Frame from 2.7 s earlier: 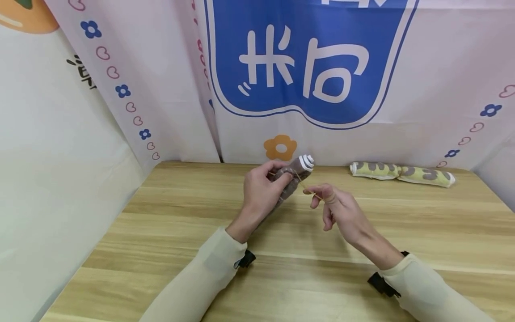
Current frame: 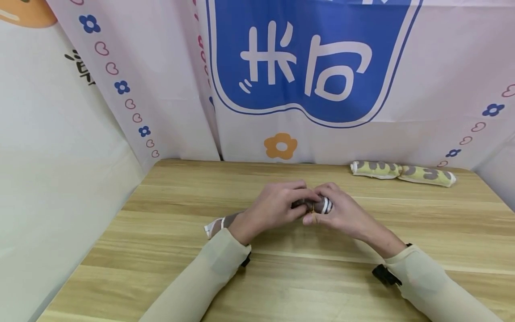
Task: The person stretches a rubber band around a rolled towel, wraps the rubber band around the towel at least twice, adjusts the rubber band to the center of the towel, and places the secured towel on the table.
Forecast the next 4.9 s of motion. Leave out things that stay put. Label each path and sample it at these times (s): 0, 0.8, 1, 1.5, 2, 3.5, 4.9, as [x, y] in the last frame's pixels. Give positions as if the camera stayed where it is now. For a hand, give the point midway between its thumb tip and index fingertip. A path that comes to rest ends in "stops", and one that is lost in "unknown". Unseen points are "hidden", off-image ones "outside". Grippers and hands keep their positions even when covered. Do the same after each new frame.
brown rolled towel: [299, 206] [295, 198] [292, 202] [283, 210] [281, 213] [270, 210] [283, 210]
yellow rubber band: [313, 208] [312, 198] [312, 198] [309, 190] [307, 185] [287, 165] [312, 188]
left hand: [306, 202] [300, 185] [298, 180] [292, 174] [291, 175] [276, 159] [296, 173]
right hand: [297, 208] [304, 201] [302, 201] [302, 204] [301, 199] [306, 207] [309, 201]

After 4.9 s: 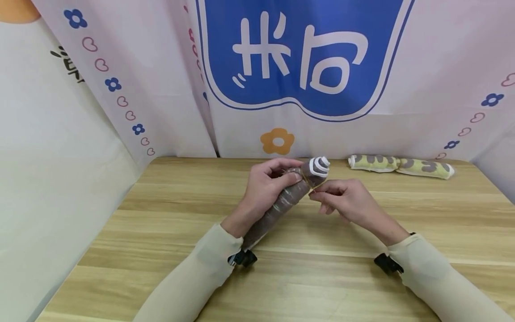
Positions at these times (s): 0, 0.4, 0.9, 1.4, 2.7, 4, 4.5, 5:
yellow rubber band: [309, 184] [305, 183] [300, 176] [304, 187] [302, 182] [306, 182] stops
left hand: [292, 169] [287, 166] [284, 167] [281, 168] [280, 164] [292, 175] [292, 179] [294, 182]
right hand: [306, 197] [301, 205] [303, 205] [301, 208] [304, 180] stops

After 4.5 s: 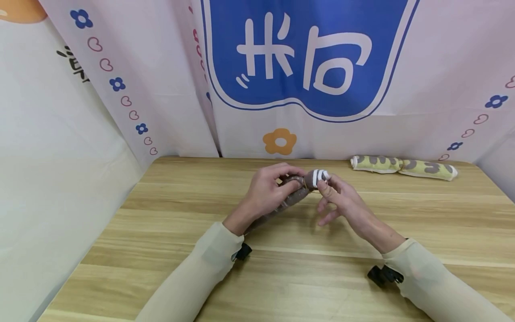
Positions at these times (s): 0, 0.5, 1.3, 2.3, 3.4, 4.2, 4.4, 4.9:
brown rolled towel: [284, 205] [285, 205] [292, 210] [299, 202] [293, 203] [275, 207] stops
yellow rubber band: [306, 182] [308, 186] [321, 198] [315, 205] [309, 184] [301, 180] [298, 177] [297, 172]
left hand: [295, 179] [296, 182] [302, 195] [307, 200] [299, 179] [280, 162] [278, 161] [283, 162]
right hand: [308, 180] [307, 183] [304, 188] [299, 206] [301, 196] [296, 192] [293, 197] [294, 192]

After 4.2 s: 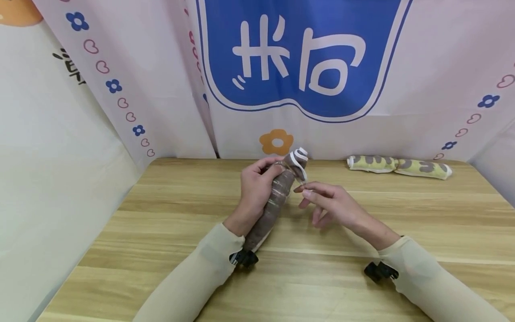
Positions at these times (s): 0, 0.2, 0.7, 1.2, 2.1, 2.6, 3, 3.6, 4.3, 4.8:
brown rolled towel: [271, 207] [271, 207] [274, 209] [277, 210] [283, 216] [284, 216] [285, 216] [287, 218] stops
yellow rubber band: [297, 180] [294, 177] [294, 172] [300, 171] [305, 177] [306, 178] [307, 178] [310, 185] stops
left hand: [276, 163] [275, 161] [279, 162] [285, 166] [295, 174] [295, 174] [296, 175] [300, 180] stops
right hand: [293, 192] [289, 197] [291, 192] [302, 183] [314, 180] [304, 182] [302, 183] [305, 190] [309, 192] [307, 195]

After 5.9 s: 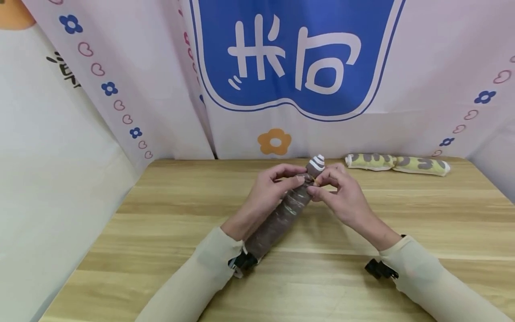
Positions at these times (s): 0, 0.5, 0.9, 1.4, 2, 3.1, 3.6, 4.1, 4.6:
brown rolled towel: [278, 220] [306, 232] [303, 239] [299, 242] [301, 241] [307, 240] [307, 242] [312, 243] [311, 240]
yellow rubber band: [312, 181] [314, 180] [307, 187] [299, 189] [297, 194] [305, 194] [303, 192] [304, 193] [298, 198]
left hand: [298, 174] [300, 178] [294, 174] [289, 176] [285, 175] [290, 178] [288, 180] [291, 183] [285, 180]
right hand: [305, 188] [311, 185] [304, 193] [296, 195] [293, 201] [296, 199] [294, 197] [295, 198] [293, 203]

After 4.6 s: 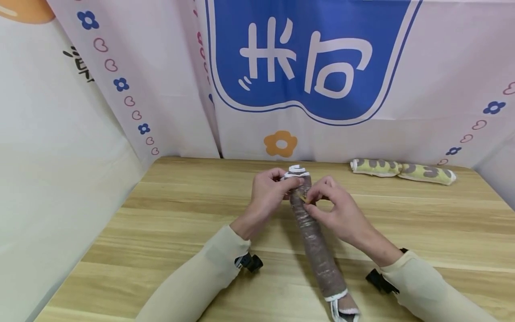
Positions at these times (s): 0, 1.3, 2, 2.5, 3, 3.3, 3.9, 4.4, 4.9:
brown rolled towel: [315, 241] [314, 241] [321, 244] [326, 238] [324, 237] [322, 240] [318, 242] [321, 244] [328, 242]

